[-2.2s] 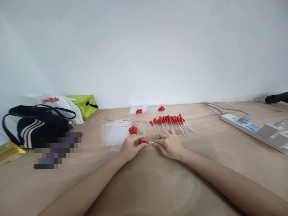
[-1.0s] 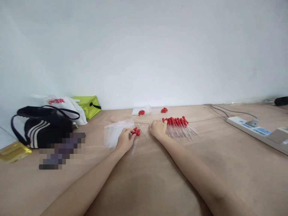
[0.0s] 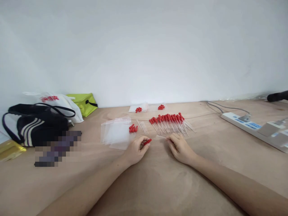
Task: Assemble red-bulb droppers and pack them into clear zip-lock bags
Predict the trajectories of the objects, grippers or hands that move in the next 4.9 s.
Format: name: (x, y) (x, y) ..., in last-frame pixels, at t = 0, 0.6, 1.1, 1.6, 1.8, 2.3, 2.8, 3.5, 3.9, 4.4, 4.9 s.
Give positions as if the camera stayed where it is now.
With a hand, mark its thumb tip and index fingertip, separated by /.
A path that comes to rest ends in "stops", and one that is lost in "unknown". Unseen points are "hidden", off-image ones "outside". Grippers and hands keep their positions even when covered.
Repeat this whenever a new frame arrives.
red rubber bulb: (148, 142) (147, 141) (148, 145) (147, 142) (147, 142) (148, 145) (152, 122) (156, 119) hidden hidden hidden
clear dropper tube: (162, 137) (155, 140) (155, 144) (154, 141) (154, 142) (154, 144) (157, 129) hidden hidden hidden hidden
red rubber bulb: hidden hidden hidden hidden hidden hidden hidden hidden (131, 130) (130, 126) (146, 142)
clear dropper tube: hidden hidden hidden hidden hidden hidden hidden hidden (143, 128) (146, 126) (160, 137)
left hand: (148, 144)/(150, 142) (149, 143)/(150, 144) (149, 145)/(152, 148) (148, 142)/(150, 143) (149, 143)/(151, 142) (151, 145)/(152, 146) (140, 137)/(138, 127) (136, 135)/(133, 126) (133, 132)/(135, 128) (131, 128)/(132, 128) (145, 144)/(148, 140)
right hand: (170, 142)/(164, 142) (161, 141)/(158, 141) (159, 142)/(154, 142) (159, 141)/(157, 142) (160, 143)/(158, 144) (157, 144)/(157, 147) (160, 130)/(160, 132) (157, 122)/(160, 125) (144, 127)/(147, 128) (149, 128)/(150, 129) (167, 139)/(162, 139)

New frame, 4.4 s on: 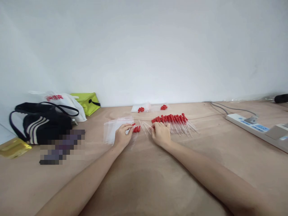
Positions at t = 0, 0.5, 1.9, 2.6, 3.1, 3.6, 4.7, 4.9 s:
red rubber bulb: (132, 125) (148, 142) (151, 144) (149, 142) (150, 141) (161, 115) hidden hidden
clear dropper tube: (149, 125) (163, 138) (157, 143) (157, 142) (157, 142) (165, 121) hidden hidden
clear dropper tube: hidden hidden hidden hidden hidden hidden (147, 124) (152, 127)
left hand: (134, 127)/(135, 128) (148, 144)/(150, 140) (152, 144)/(153, 148) (151, 142)/(152, 144) (151, 142)/(153, 143) (140, 135)/(138, 127) (138, 132)/(137, 127) (139, 133)/(139, 130)
right hand: (152, 128)/(153, 129) (171, 139)/(165, 139) (163, 143)/(157, 145) (163, 142)/(162, 145) (160, 143)/(160, 146) (165, 121)/(164, 120) (149, 126)/(151, 128) (155, 129)/(157, 131)

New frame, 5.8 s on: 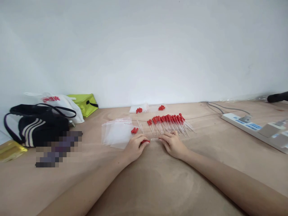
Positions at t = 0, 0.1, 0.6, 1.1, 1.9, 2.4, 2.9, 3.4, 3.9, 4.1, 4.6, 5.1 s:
red rubber bulb: (146, 141) (146, 140) (148, 140) (149, 144) (148, 142) (151, 121) hidden hidden hidden hidden hidden hidden
red rubber bulb: (136, 130) (136, 130) (136, 130) (136, 130) (136, 130) (136, 130) (135, 128) (140, 133) (146, 141) (147, 140) (147, 140) (149, 144)
clear dropper tube: hidden hidden hidden hidden hidden hidden (142, 127) (148, 129) (158, 137) (156, 139) (154, 140) (154, 143)
left hand: (148, 142)/(149, 143) (148, 141)/(149, 142) (148, 141)/(151, 142) (151, 144)/(152, 147) (152, 146)/(152, 143) (136, 135)/(136, 130) (135, 130)/(136, 129) (138, 135)/(142, 132) (148, 141)/(149, 141) (148, 141)/(148, 141) (148, 140)/(149, 142) (150, 143)/(151, 146)
right hand: (161, 140)/(158, 141) (162, 140)/(158, 141) (162, 142)/(157, 142) (164, 143)/(160, 145) (160, 144)/(159, 147) (154, 125)/(154, 124) (143, 128)/(145, 130) (149, 130)/(151, 131) (167, 138)/(160, 138) (163, 140)/(159, 141) (161, 141)/(157, 142) (161, 142)/(155, 143)

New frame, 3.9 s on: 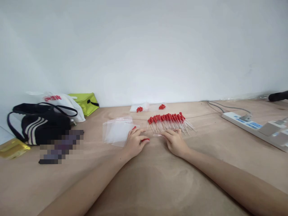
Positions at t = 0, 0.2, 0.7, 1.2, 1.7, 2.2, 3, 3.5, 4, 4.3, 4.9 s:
red rubber bulb: (147, 140) (148, 139) (147, 138) (149, 142) (147, 144) (146, 144) (150, 120) (148, 120) hidden hidden hidden
clear dropper tube: (158, 136) (156, 137) (155, 138) (155, 142) (154, 143) (155, 142) hidden hidden hidden hidden hidden
red rubber bulb: (134, 128) (134, 128) (134, 128) (134, 128) (134, 128) (134, 128) (134, 128) (134, 128) (135, 129) (134, 130) (147, 142)
clear dropper tube: hidden hidden hidden hidden hidden hidden hidden hidden (143, 122) (148, 121) (158, 139)
left hand: (148, 140)/(149, 139) (149, 139)/(149, 140) (148, 138)/(149, 140) (150, 141)/(151, 145) (151, 144)/(151, 145) (150, 144)/(149, 145) (137, 134)/(137, 129) (138, 134)/(138, 131) (134, 132)/(137, 132) (134, 132)/(136, 126) (148, 142)/(150, 142)
right hand: (167, 137)/(160, 136) (163, 139)/(159, 139) (162, 140)/(158, 140) (161, 141)/(155, 142) (161, 142)/(156, 144) (161, 142)/(160, 146) (155, 123)/(154, 122) (149, 126)/(149, 125) (146, 123)/(146, 125) (151, 124)/(151, 124) (165, 140)/(160, 140)

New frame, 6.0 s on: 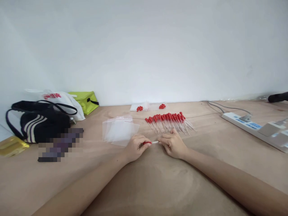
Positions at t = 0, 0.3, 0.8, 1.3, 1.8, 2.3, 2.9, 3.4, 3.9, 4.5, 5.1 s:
red rubber bulb: (148, 143) (147, 145) (147, 143) (152, 124) (152, 119) hidden hidden hidden hidden hidden hidden
clear dropper tube: (156, 142) (155, 144) (155, 142) (159, 129) hidden hidden hidden hidden hidden hidden hidden
clear zip-lock bag: (124, 134) (124, 134) (124, 134) (124, 134) (124, 134) (124, 134) (125, 133) (132, 134) (149, 151) (149, 149) (153, 150)
left hand: (150, 144)/(151, 146) (151, 146)/(151, 148) (151, 145)/(151, 145) (145, 139)/(143, 128) (141, 137)/(136, 131) (141, 137)/(136, 131) (135, 136)/(134, 131) (132, 135)/(134, 136) (149, 162)/(155, 150) unknown
right hand: (162, 142)/(158, 145) (161, 144)/(159, 147) (157, 143)/(156, 146) (163, 131)/(161, 132) (155, 122)/(154, 124) (152, 126)/(154, 125) (165, 151)/(158, 144) (167, 151)/(160, 143) (168, 152)/(160, 145) (168, 155)/(160, 149) (168, 172)/(157, 156)

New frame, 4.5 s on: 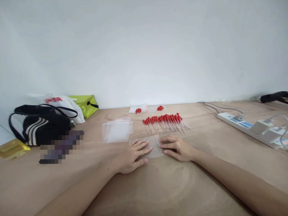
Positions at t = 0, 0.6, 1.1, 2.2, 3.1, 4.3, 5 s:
clear zip-lock bag: (147, 147) (150, 147) (150, 147) (152, 146) (155, 145) stops
red-bulb dropper: hidden hidden (161, 124) (175, 132) (156, 145) stops
red-bulb dropper: hidden hidden hidden hidden hidden (178, 130) (156, 143)
right hand: (166, 153)/(158, 148) (166, 169)/(155, 155) (162, 129)/(162, 132) (172, 129)/(177, 124) (163, 142)/(165, 147) (176, 127)/(181, 120) (165, 139)/(164, 142)

